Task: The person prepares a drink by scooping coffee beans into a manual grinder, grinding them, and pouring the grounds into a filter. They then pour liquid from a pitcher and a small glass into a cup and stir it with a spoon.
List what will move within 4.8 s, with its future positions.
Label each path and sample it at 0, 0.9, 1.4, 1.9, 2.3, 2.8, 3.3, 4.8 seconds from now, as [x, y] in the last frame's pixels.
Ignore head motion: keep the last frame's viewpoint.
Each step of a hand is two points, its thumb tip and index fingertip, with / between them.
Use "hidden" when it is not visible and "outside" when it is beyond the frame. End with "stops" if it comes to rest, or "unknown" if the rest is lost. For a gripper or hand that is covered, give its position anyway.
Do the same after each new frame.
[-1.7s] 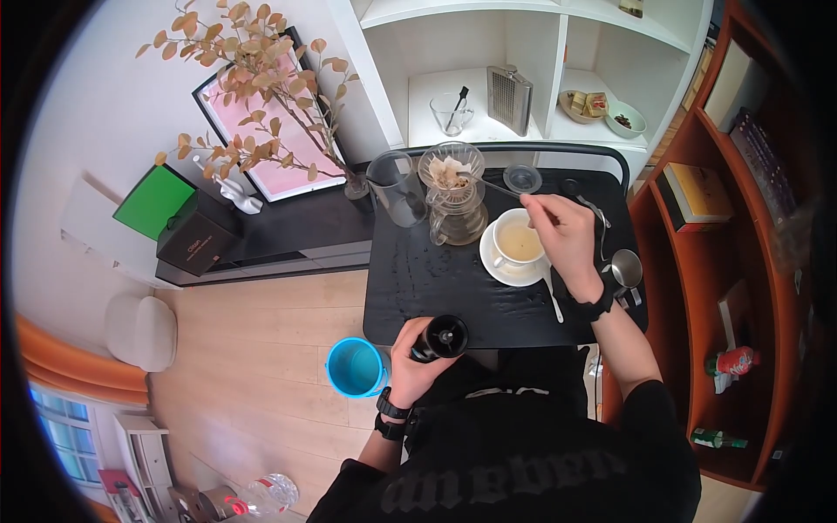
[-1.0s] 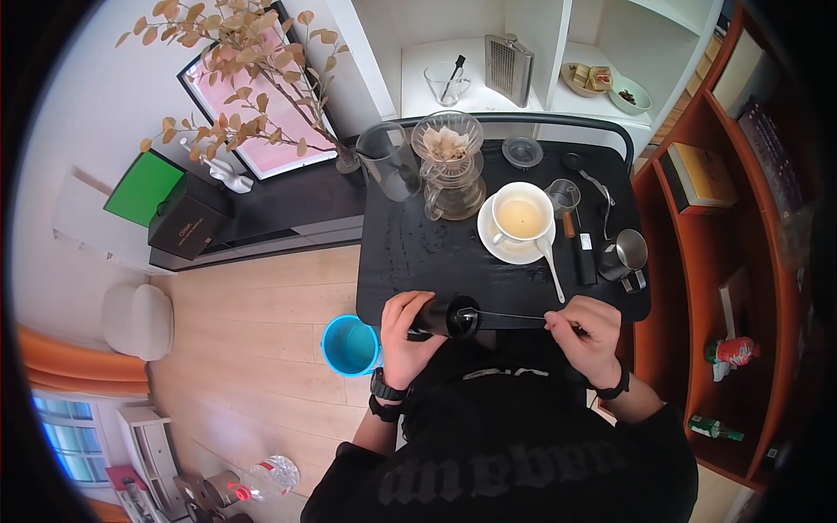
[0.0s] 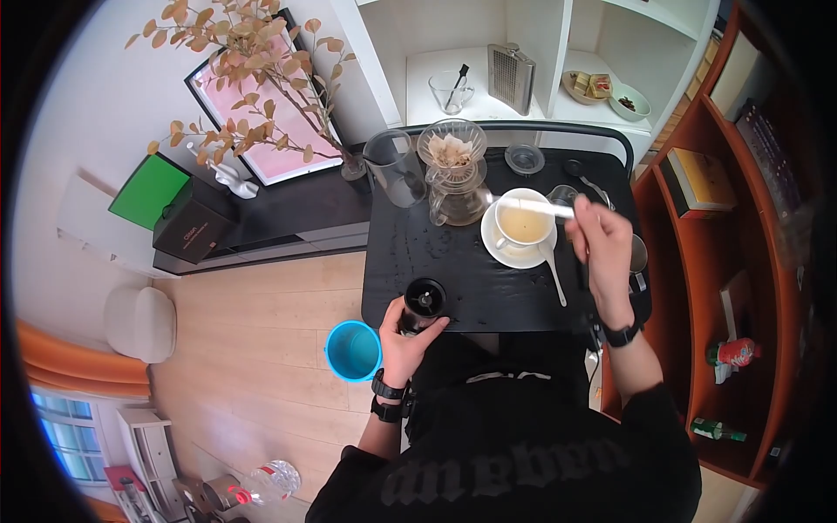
long thin metal spoon: [530, 205] [572, 247] [538, 278] [524, 279] stops
left hand: [444, 322]/[425, 304] [459, 311]/[442, 292] [460, 307]/[444, 287] [461, 309]/[446, 282] [458, 309]/[446, 282] [459, 311]/[446, 288] [461, 308]/[449, 290] [459, 301]/[438, 276]
right hand: [577, 199]/[567, 229] [608, 272]/[593, 279] [554, 302]/[553, 289] [541, 303]/[544, 304] [540, 302]/[545, 304] [539, 305]/[546, 297] [559, 295]/[564, 283] [633, 202]/[631, 203]

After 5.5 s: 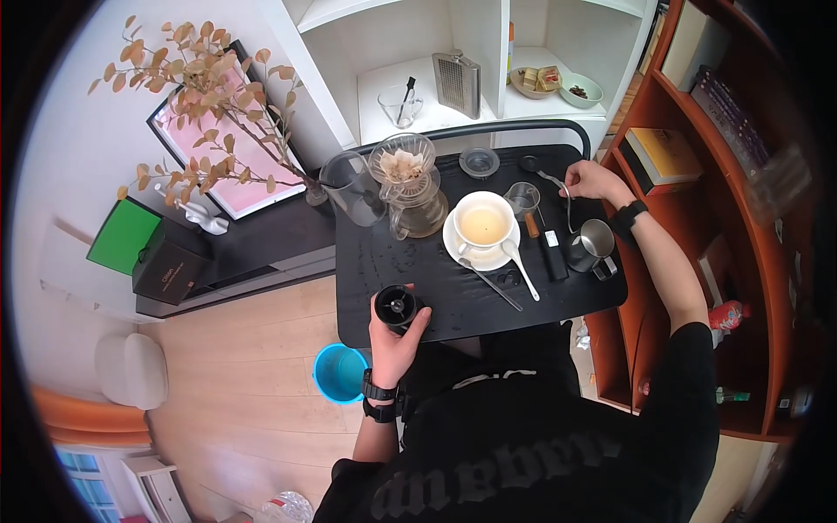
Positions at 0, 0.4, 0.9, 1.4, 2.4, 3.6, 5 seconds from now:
black manual coffee grinder body: [396, 309] [397, 308] [393, 308] [395, 310] [398, 312] [505, 304] [564, 156]
grinder lid with crank handle: [551, 178] [566, 153] [526, 215] [430, 316] [428, 324] [579, 303] [598, 150]
left hand: [426, 312]/[408, 292] [428, 311]/[407, 291] [393, 335]/[382, 272] [350, 313]/[399, 269] [395, 293]/[413, 294] [505, 350]/[467, 281] [412, 344]/[409, 333]
right hand: [562, 193]/[573, 189] [589, 158]/[595, 163] [557, 245]/[556, 257] [468, 331]/[462, 342] [461, 332]/[457, 344] [509, 333]/[515, 274] [569, 172]/[574, 158]

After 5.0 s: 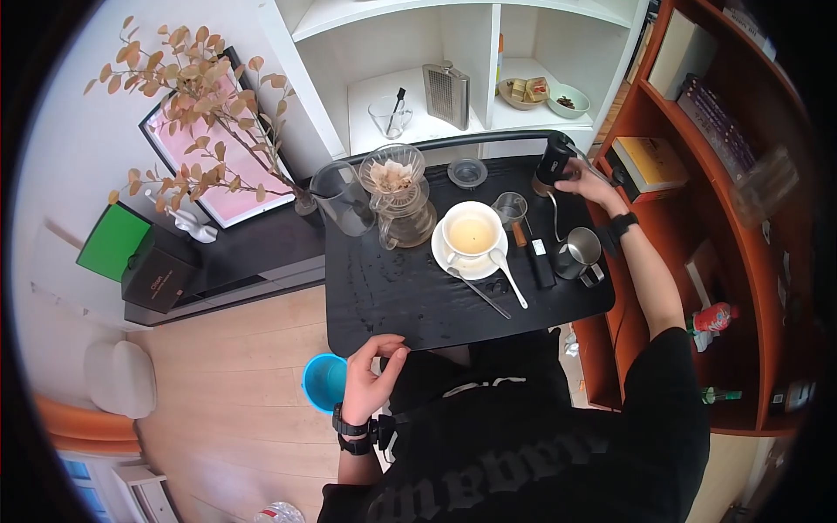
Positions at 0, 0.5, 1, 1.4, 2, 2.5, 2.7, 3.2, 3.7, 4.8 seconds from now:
steel gooseneck pitcher: [578, 251] [578, 251] [579, 250] [587, 234] [494, 185] [483, 154] [475, 147] stops
left hand: [402, 352]/[400, 341] [399, 347]/[397, 339] [375, 281]/[371, 268] [407, 204]/[369, 152] [422, 181]/[384, 142] stops
right hand: [556, 182]/[561, 168] [604, 230]/[600, 227] [594, 269]/[592, 273] [607, 254]/[601, 261] [526, 186]/[529, 193] [501, 146]/[511, 153] [485, 131]/[502, 136] [472, 122]/[494, 128] [470, 122]/[502, 131] [472, 125]/[501, 134]

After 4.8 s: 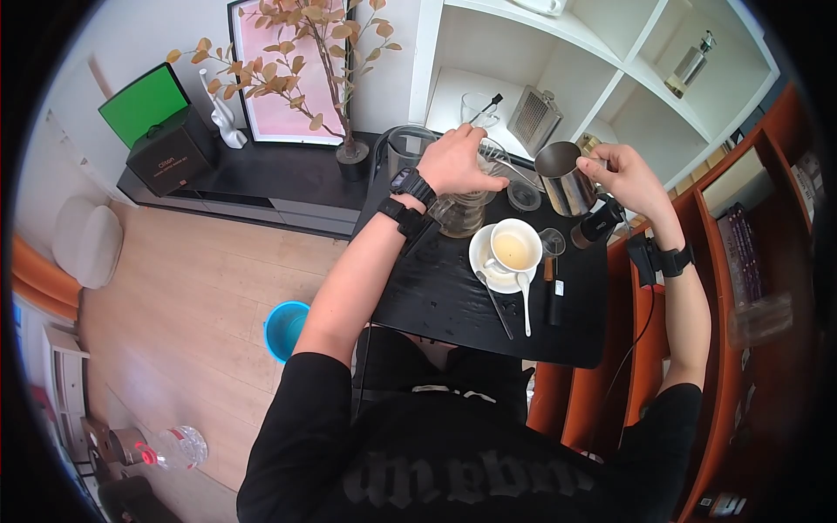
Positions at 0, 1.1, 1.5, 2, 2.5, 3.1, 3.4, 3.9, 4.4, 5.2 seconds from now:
steel gooseneck pitcher: [566, 177] [565, 178] [568, 201] [601, 292] [588, 299] stops
left hand: [500, 186]/[479, 135] [502, 185]/[478, 135] [504, 184]/[481, 134] [505, 184]/[488, 135] [509, 189]/[490, 132] [462, 187]/[452, 184] [461, 175]/[464, 198] [457, 172]/[457, 197] [455, 166]/[456, 192] [457, 174]/[456, 200]
right hand: [578, 161]/[593, 180] [579, 162]/[592, 182] [601, 199]/[595, 215] [622, 308]/[612, 318] [604, 314]/[594, 323] [612, 319]/[617, 309] [607, 315]/[607, 304] [610, 318]/[600, 312] stops

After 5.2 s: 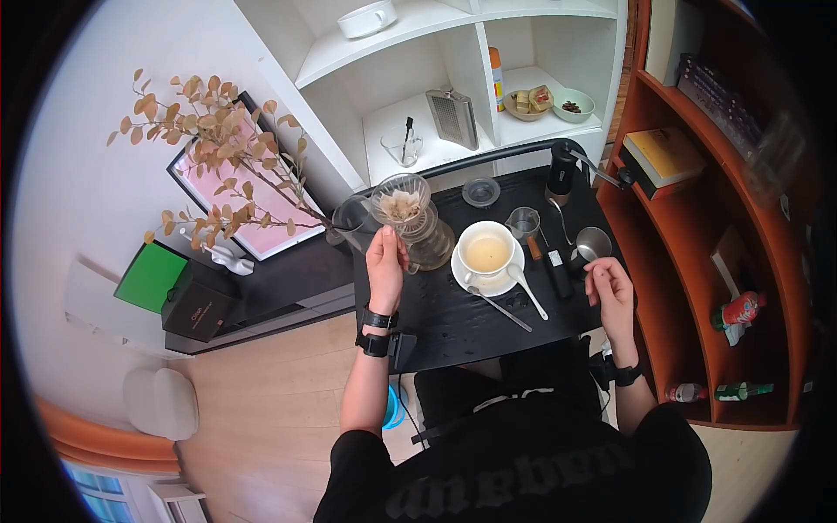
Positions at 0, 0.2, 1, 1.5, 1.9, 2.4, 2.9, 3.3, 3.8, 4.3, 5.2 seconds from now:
glass dripper with paper filter: [400, 204] [400, 200] [394, 200] [432, 216] [452, 241] [466, 155] [473, 173] stops
left hand: [386, 227]/[400, 247] [386, 226]/[401, 247] [380, 226]/[398, 246] [416, 254]/[427, 276] [431, 275]/[438, 295] [395, 329]/[395, 318] [379, 365]/[386, 362] [395, 360]/[401, 358] [402, 272]/[386, 260] [395, 266]/[400, 267] [388, 341]/[397, 340]

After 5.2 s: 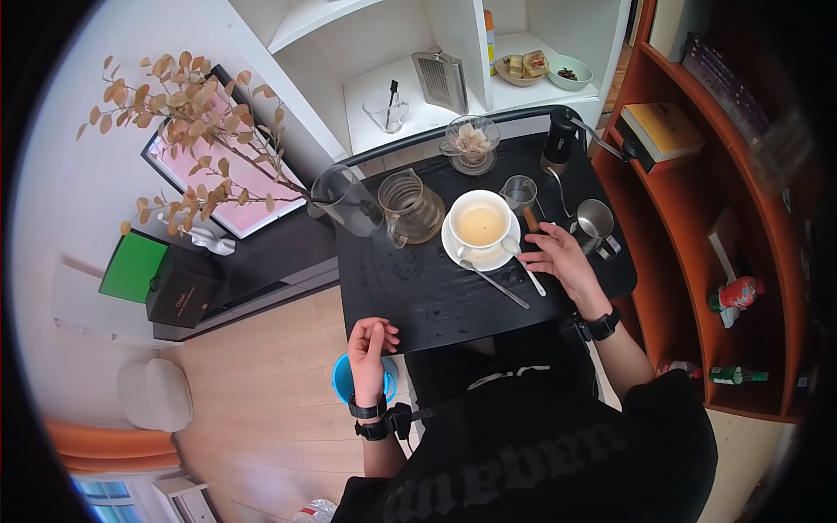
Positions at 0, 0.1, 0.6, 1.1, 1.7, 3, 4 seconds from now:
small glass with wooden handle: [519, 194] [519, 194] [520, 195] [525, 188] [520, 193] [422, 291] [433, 289]
right hand: [540, 234]/[538, 227] [534, 231]/[531, 225] [530, 222]/[523, 228] [543, 216]/[533, 214] [543, 241]/[526, 228] [516, 305]/[507, 299] [536, 288]/[529, 284]

